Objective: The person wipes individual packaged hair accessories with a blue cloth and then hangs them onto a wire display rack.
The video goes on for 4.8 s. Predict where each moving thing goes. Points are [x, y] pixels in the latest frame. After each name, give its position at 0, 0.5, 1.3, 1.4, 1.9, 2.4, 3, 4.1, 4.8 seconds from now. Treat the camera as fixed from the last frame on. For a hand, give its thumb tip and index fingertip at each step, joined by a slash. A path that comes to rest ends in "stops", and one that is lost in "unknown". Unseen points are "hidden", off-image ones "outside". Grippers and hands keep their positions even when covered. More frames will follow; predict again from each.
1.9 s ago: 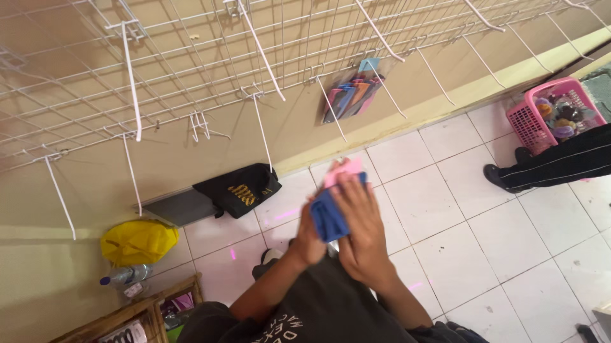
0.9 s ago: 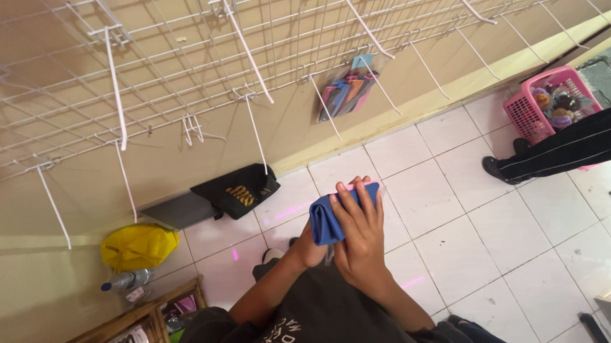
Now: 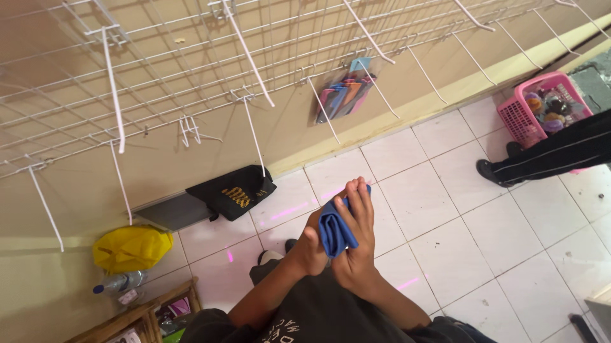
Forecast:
folded blue cloth: [339, 225] [325, 248] [334, 231] [330, 243] [345, 242] [355, 226] [353, 229] [366, 217] [375, 206]
bagged tan hair clip with pink card: hidden hidden [332, 194] [325, 187] [358, 189] [367, 197] [366, 200] [372, 202] [334, 205]
left hand: [305, 232]/[351, 183] [300, 238]/[345, 181] [300, 181]/[332, 160] [290, 175]/[317, 152] [330, 171]/[357, 156] [340, 186]/[369, 166] [339, 192]/[365, 171] [351, 196]/[371, 172] [310, 192]/[321, 164]
right hand: [338, 229]/[336, 199] [316, 250]/[309, 234] [332, 248]/[319, 219] [342, 261]/[319, 240] [330, 256]/[337, 229] [357, 237]/[356, 206] [361, 243]/[356, 208] [377, 228]/[378, 199] [369, 214]/[356, 206]

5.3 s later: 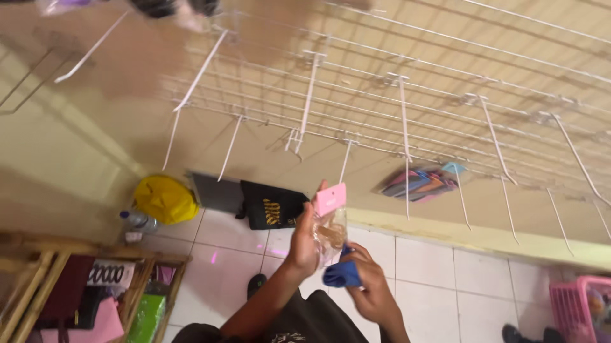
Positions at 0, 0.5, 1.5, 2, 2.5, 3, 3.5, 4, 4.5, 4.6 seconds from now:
folded blue cloth: [343, 272] [345, 277] [302, 206] [330, 233] [314, 275] [315, 281] [309, 256] [297, 230] [350, 252] [303, 235]
bagged tan hair clip with pink card: [330, 223] [304, 199] [255, 216] [247, 217] [271, 235] [281, 222] [282, 233] [284, 251] [297, 239] [295, 269]
left hand: [305, 204]/[325, 187] [272, 204]/[294, 178] [221, 202]/[253, 182] [200, 196]/[233, 171] [232, 204]/[271, 188] [242, 197]/[283, 184] [253, 211]/[298, 205] [272, 219]/[306, 212] [273, 212]/[310, 206] [294, 223]/[326, 219]
right hand: [349, 279]/[337, 270] [346, 237]/[335, 218] [304, 216]/[304, 201] [326, 233]/[323, 213] [307, 278]/[293, 279] [309, 281]/[305, 270] [323, 252]/[317, 234] [305, 246]/[306, 219] [350, 252]/[354, 237] [322, 245]/[326, 223]

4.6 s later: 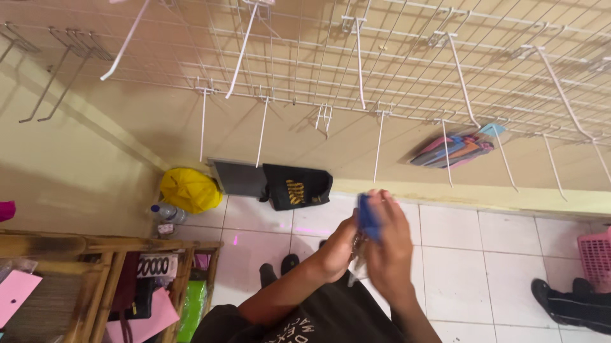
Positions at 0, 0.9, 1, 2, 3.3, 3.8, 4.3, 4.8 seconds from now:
folded blue cloth: [368, 216] [383, 275] [386, 262] [342, 217] [349, 221] [389, 222] [369, 216] [351, 210]
bagged tan hair clip with pink card: [358, 250] [371, 244] [369, 236] [292, 192] [330, 228] [345, 231] [338, 225] [332, 232]
left hand: [354, 205]/[381, 199] [338, 241]/[363, 204] [345, 242]/[312, 184] [266, 195]/[282, 177] [314, 222]/[339, 211] [315, 223]/[344, 216] [309, 219]/[336, 217] [316, 221]/[341, 210]
right hand: [390, 225]/[393, 203] [411, 260]/[389, 239] [412, 250]/[387, 232] [349, 222]/[338, 204] [355, 233]/[340, 207] [389, 225]/[387, 205] [349, 238]/[329, 215] [354, 228]/[351, 199]

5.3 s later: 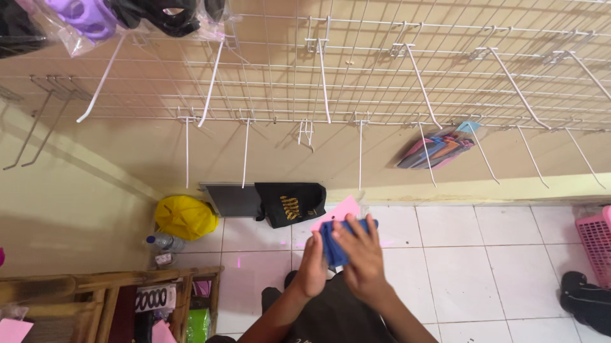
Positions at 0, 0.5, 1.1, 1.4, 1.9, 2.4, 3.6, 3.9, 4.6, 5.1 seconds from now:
folded blue cloth: [342, 241] [327, 260] [330, 231] [335, 236] [337, 245] [367, 216] [383, 220] [377, 247] [408, 251] [430, 257]
bagged tan hair clip with pink card: [338, 225] [315, 215] [352, 218] [336, 211] [336, 212] [328, 210] [369, 211] [347, 187] [363, 234] [392, 223]
left hand: [315, 231]/[341, 223] [281, 222]/[303, 192] [293, 229]/[340, 199] [298, 201]/[329, 181] [300, 195]/[330, 175] [290, 205]/[321, 180] [339, 189]/[373, 174] [306, 164]/[339, 144] [336, 197]/[369, 204] [363, 223]/[371, 209]
right hand: [350, 253]/[334, 230] [345, 270]/[321, 258] [330, 248]/[317, 220] [335, 254]/[319, 231] [336, 255]/[319, 242] [369, 219]/[366, 204] [394, 224]/[384, 212] [385, 246]/[374, 239] [417, 250]/[393, 233] [445, 255]/[422, 233]

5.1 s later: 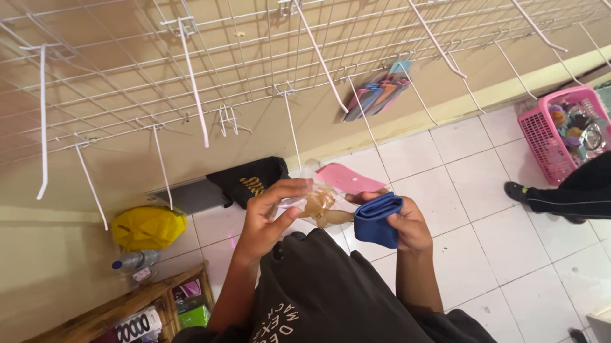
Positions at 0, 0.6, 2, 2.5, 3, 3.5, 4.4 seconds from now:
folded blue cloth: [378, 220] [376, 218] [358, 215] [374, 212] [360, 218] [333, 196] [327, 242]
bagged tan hair clip with pink card: [332, 198] [330, 200] [312, 204] [330, 207] [296, 188] [337, 219] [307, 196]
left hand: [301, 209]/[305, 192] [303, 212]/[300, 210] [291, 211]/[301, 189] [310, 196]/[332, 183] [253, 179]/[292, 158] [312, 206]/[339, 202] [259, 201]/[293, 180]
right hand: [391, 214]/[367, 197] [387, 209]/[366, 198] [364, 197]/[342, 189] [380, 195]/[359, 190] [364, 203]/[343, 201] [338, 212]/[335, 184] [346, 235]/[324, 223]

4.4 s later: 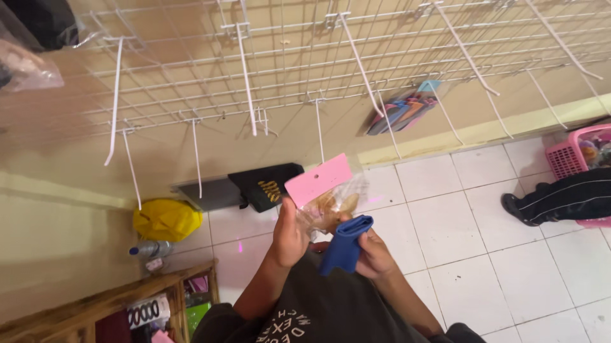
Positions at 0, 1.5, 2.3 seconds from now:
folded blue cloth: [345, 245] [328, 231] [343, 205]
bagged tan hair clip with pink card: [329, 197] [315, 180] [336, 206]
left hand: [283, 198]/[316, 181] [289, 189]/[316, 180] [313, 205]/[333, 193]
right hand: [364, 240]/[342, 226] [337, 241]/[317, 230] [356, 214]/[349, 195]

